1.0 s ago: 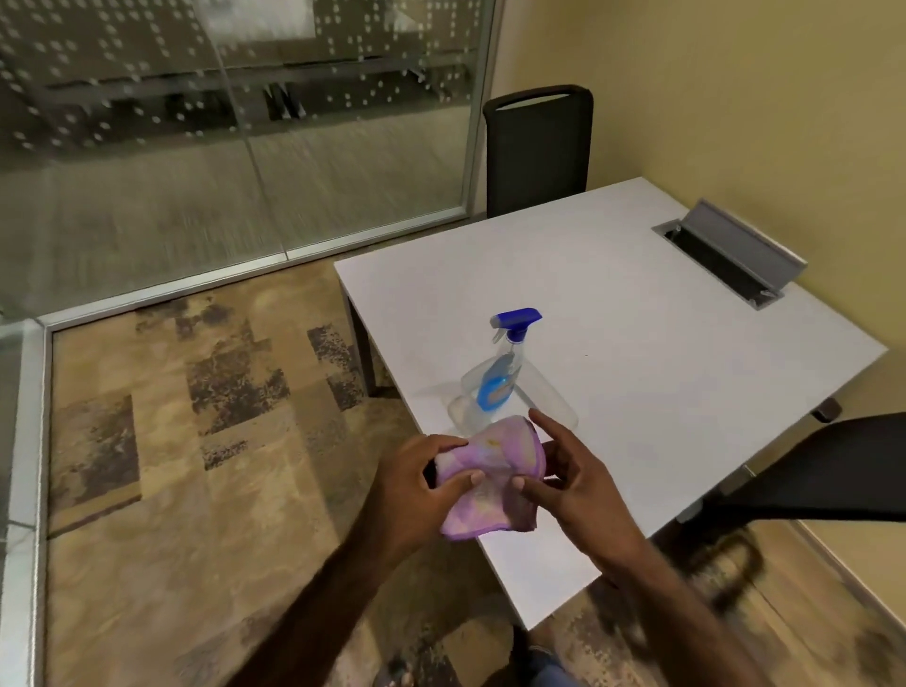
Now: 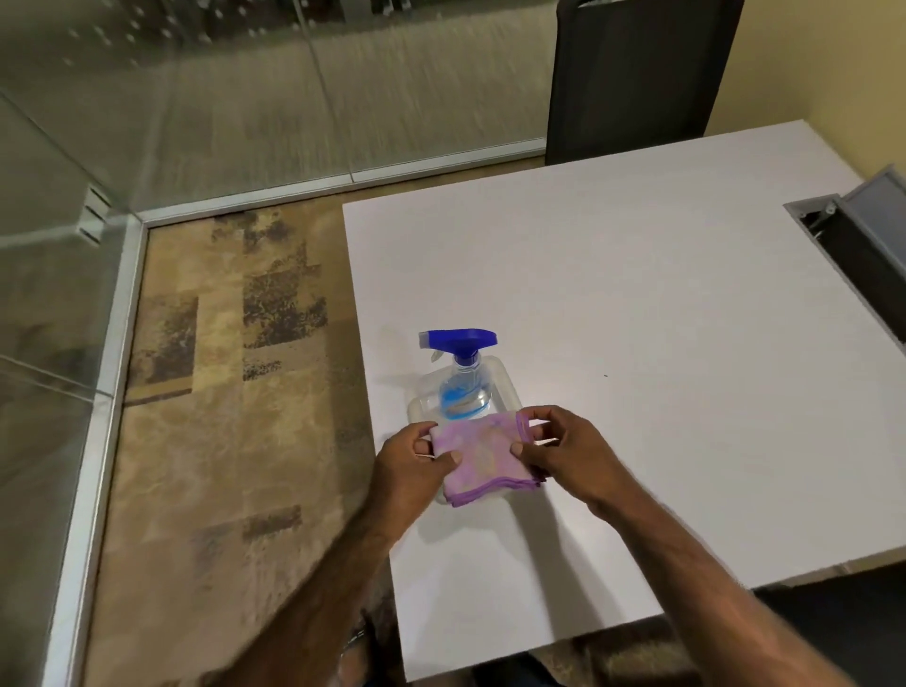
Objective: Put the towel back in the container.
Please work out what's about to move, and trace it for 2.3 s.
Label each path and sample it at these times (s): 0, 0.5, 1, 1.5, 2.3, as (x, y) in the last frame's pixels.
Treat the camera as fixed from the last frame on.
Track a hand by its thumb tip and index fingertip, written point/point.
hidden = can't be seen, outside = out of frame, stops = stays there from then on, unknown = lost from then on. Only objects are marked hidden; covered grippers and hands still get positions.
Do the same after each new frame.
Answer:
left hand: (458, 454)/(435, 428) (468, 443)/(439, 418) (471, 462)/(454, 441) (473, 475)/(464, 454) (460, 479)/(457, 441)
right hand: (515, 448)/(518, 421) (513, 437)/(511, 411) (491, 440)/(501, 425) (482, 462)/(493, 458) (488, 464)/(492, 457)

